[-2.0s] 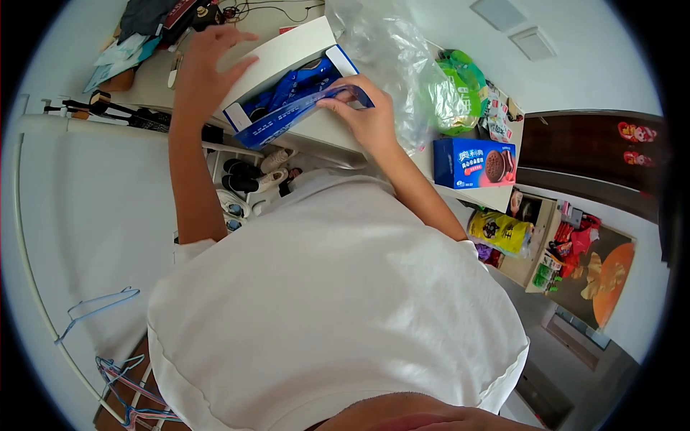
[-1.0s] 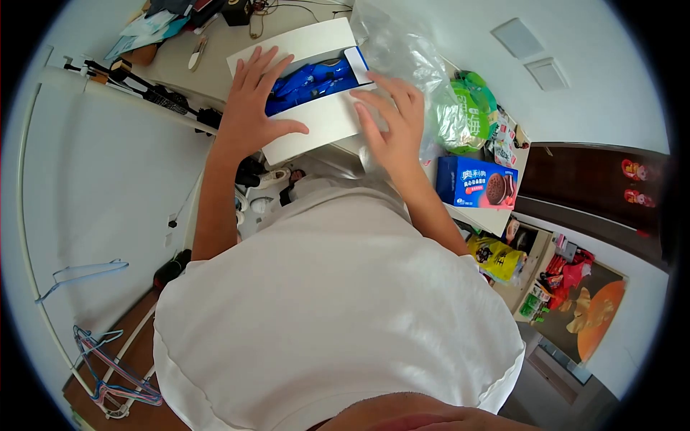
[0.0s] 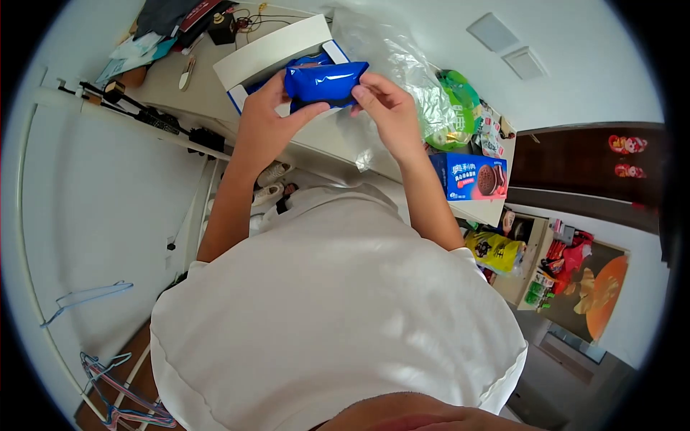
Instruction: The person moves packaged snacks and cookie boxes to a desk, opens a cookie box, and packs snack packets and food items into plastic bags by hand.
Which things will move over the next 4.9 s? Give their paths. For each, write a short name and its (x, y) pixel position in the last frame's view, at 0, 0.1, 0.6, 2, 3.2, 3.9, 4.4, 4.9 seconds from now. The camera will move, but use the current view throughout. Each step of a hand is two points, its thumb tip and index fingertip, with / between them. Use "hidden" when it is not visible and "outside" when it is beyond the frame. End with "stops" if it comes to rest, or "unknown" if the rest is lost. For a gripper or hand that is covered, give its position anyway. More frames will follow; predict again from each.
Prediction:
blue cookie box with white flaps: (282, 73) (282, 73) (282, 73) (289, 88) (279, 91) stops
blue foil cookie packet: (325, 84) (331, 89) (392, 109) (309, 71) (305, 88) stops
large clear plastic bag: (401, 86) (401, 86) (401, 86) (401, 86) (412, 98) (392, 75) (448, 120) (473, 165)
left hand: (326, 112)/(312, 65) (327, 112)/(317, 75) (342, 120)/(354, 72) (278, 108)/(273, 77) (401, 151)/(414, 124) (405, 98)/(404, 90) (436, 169)/(451, 158) (423, 157)/(423, 155)
right hand: (355, 92)/(351, 77) (355, 111)/(358, 83) (405, 117)/(410, 102) (339, 74)/(338, 50) (480, 174)/(481, 163) (471, 167)/(479, 149) (487, 153)/(472, 134) (524, 187)/(512, 171)

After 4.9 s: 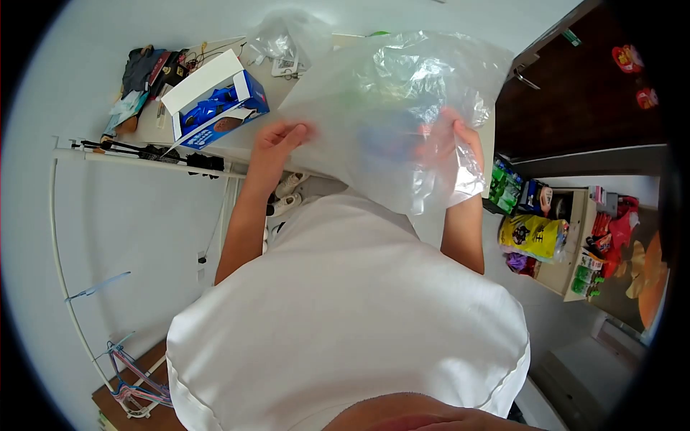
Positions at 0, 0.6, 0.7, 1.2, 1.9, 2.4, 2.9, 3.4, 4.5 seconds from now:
blue and pink cookie box: (408, 135) (408, 135) (408, 135) (408, 135) (408, 135) (408, 135) (403, 143) (308, 256) (277, 233)
large clear plastic bag: (388, 119) (309, 202) (311, 215) (295, 245) (300, 257) (298, 257) (285, 253) (266, 258) (270, 270)
left hand: (302, 127)/(308, 125) (302, 250)/(292, 231) (292, 255)/(282, 242) (241, 264)/(237, 267) (278, 265)/(268, 245) (259, 273)/(247, 261) (248, 254)/(244, 243) (239, 274)/(238, 268) (230, 306)/(225, 274)
right hand: (460, 123)/(435, 107) (293, 271)/(292, 243) (301, 269)/(300, 251) (349, 211)/(345, 211) (323, 267)/(314, 271) (329, 257)/(306, 244) (421, 170)/(396, 125) (298, 262)/(292, 250) (282, 227)/(279, 219)

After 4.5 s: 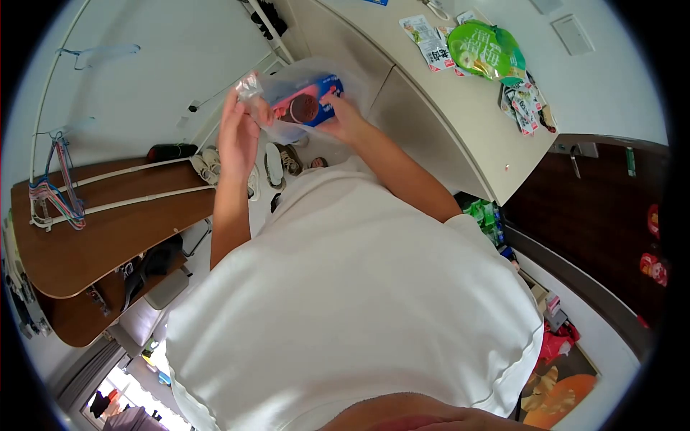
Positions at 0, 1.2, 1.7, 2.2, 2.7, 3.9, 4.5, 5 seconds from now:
blue and pink cookie box: (305, 103) (358, 126) (357, 124) (369, 125) (375, 129) (387, 119) (422, 147) (421, 149)
large clear plastic bag: (310, 99) (380, 127) (368, 126) (373, 135) (388, 140) (388, 144) (430, 160) (430, 162)
small white snack packet: (427, 42) (429, 36) (354, 120) (364, 132) (375, 147) hidden hidden hidden
small white snack packet: (452, 52) (452, 52) (452, 52) (452, 52) (463, 38) (383, 140) hidden hidden
bunch of white snack packets: (524, 108) (524, 108) (524, 108) (524, 108) (524, 108) (524, 108) (525, 106) (547, 158)
left hand: (238, 105)/(257, 77) (328, 82)/(351, 80) (311, 79)/(344, 78) (324, 81)/(355, 81) (330, 91)/(364, 91) (334, 76)/(378, 85) (389, 95)/(420, 109) (404, 88)/(433, 107)
right hand: (320, 96)/(318, 92) (409, 66)/(430, 42) (383, 136)/(372, 124) (388, 125)/(382, 114) (445, 57)/(461, 44) (403, 143)/(394, 131) (516, 105)/(525, 101) (556, 165)/(557, 159)

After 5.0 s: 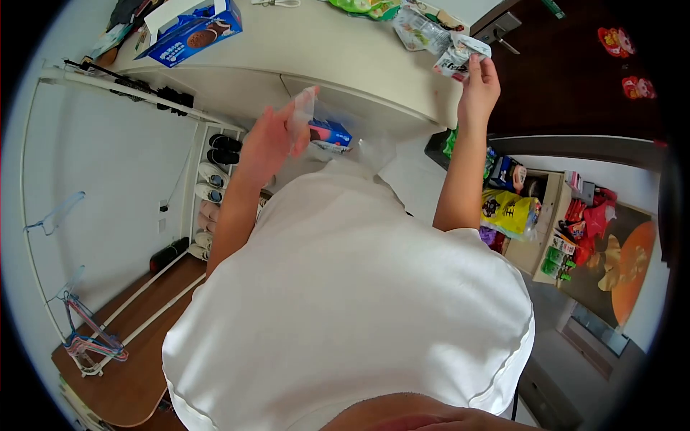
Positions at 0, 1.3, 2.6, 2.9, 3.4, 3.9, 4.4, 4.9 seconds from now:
blue and pink cookie box: (327, 135) hidden (325, 120) (309, 124) (281, 132) (271, 128) (287, 127) (280, 124)
large clear plastic bag: (340, 141) (295, 138) (339, 122) (322, 129) (287, 143) (260, 132) (300, 132) (295, 131)
round green snack pouch: (363, 4) (363, 4) (363, 4) (363, 4) (363, 4) (363, 4) outside (349, 5)
bunch of white snack packets: (461, 56) (307, 139) (331, 132) (316, 136) (310, 137) (304, 138) (298, 139) (291, 134)
white and green snack packet: (418, 30) (418, 30) (373, 62) (325, 111) (290, 151) hidden hidden hidden
left hand: (266, 100)/(314, 92) (220, 111)/(289, 107) (253, 94)/(307, 88) (240, 99)/(297, 89) (216, 126)/(278, 106) (209, 124)/(269, 101) (212, 120)/(269, 100) (206, 115)/(261, 97)
right hand: (475, 57)/(473, 50) (315, 129)/(309, 123) (359, 91)/(366, 67) (333, 127)/(329, 118) (300, 160)/(293, 151) (300, 159)/(291, 154) (351, 7)/outside (362, 16)/outside

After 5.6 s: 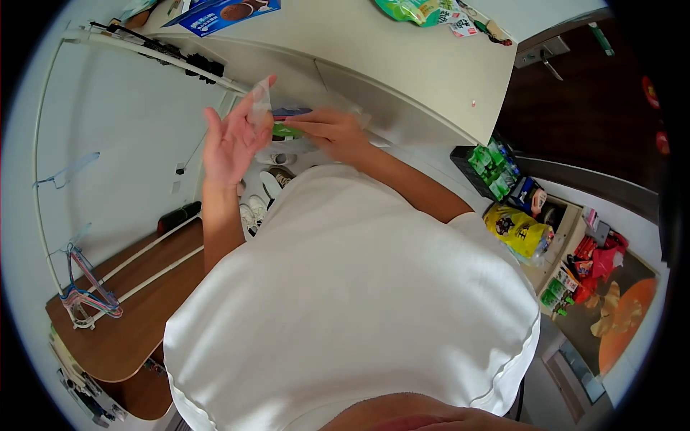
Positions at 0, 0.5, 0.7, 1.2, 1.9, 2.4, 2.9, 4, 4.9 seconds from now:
blue cookie box with white flaps: (229, 11) (229, 11) (229, 11) (229, 11) (229, 11) (229, 11) (229, 11) (229, 11) outside
blue and pink cookie box: (290, 113) (280, 119) (276, 115) (211, 115) (241, 28) outside outside outside outside
large clear plastic bag: (303, 130) (292, 132) (285, 126) (232, 108) (275, 7) outside (338, 25) (337, 35) (339, 25)
round green snack pouch: (287, 130) (280, 138) (266, 137) (208, 138) (247, 48) (326, 28) (318, 38) (315, 45) (300, 28)
bunch of white snack packets: (309, 128) (303, 128) (300, 128) (319, 91) (355, 30) (366, 39) (374, 46) hidden hidden
left hand: (201, 103)/(272, 81) (212, 110)/(268, 93) (210, 117)/(242, 90) (145, 97)/(168, 54) outside outside (227, 45)/(233, 36) (319, 112)/(328, 109) outside
right hand: (312, 131)/(297, 123) (284, 135)/(278, 115) (324, 127)/(321, 105) (336, 135)/(323, 117) outside (453, 15)/(456, 12) (432, 62)/(437, 55) (440, 1)/outside outside

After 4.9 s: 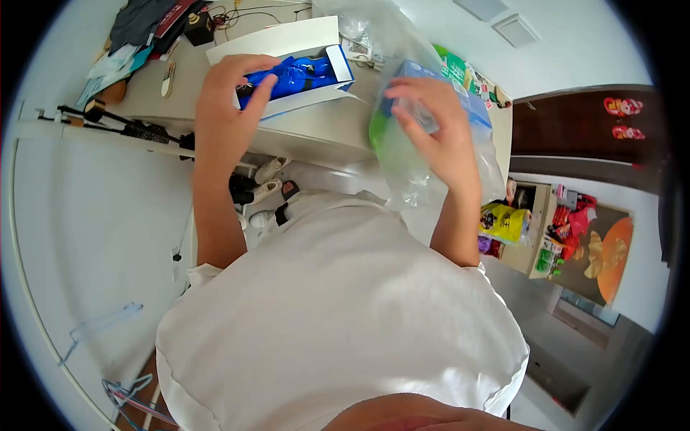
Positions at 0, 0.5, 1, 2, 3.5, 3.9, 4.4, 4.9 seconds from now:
blue cookie box with white flaps: (290, 78) (280, 74) (216, 58) stops
blue and pink cookie box: (437, 95) (426, 104) stops
clear plastic bag: (375, 27) (367, 21) (388, 27) (265, 110) (382, 213) (383, 217) (412, 226) (413, 222)
left hand: (269, 76)/(270, 61) (288, 118)/(295, 69) (316, 100)/(315, 58) (240, 104)/(263, 98) (352, 228)/(350, 222) (335, 208)/(334, 205) (374, 220)/(382, 215) (389, 224)/(392, 221)
right hand: (408, 109)/(402, 93) (410, 46)/(425, 36) (454, 31)/(431, 39) (304, 213)/(304, 169) (429, 209)/(424, 208) (442, 212)/(434, 218) (451, 231)/(461, 225) (423, 236)/(424, 229)

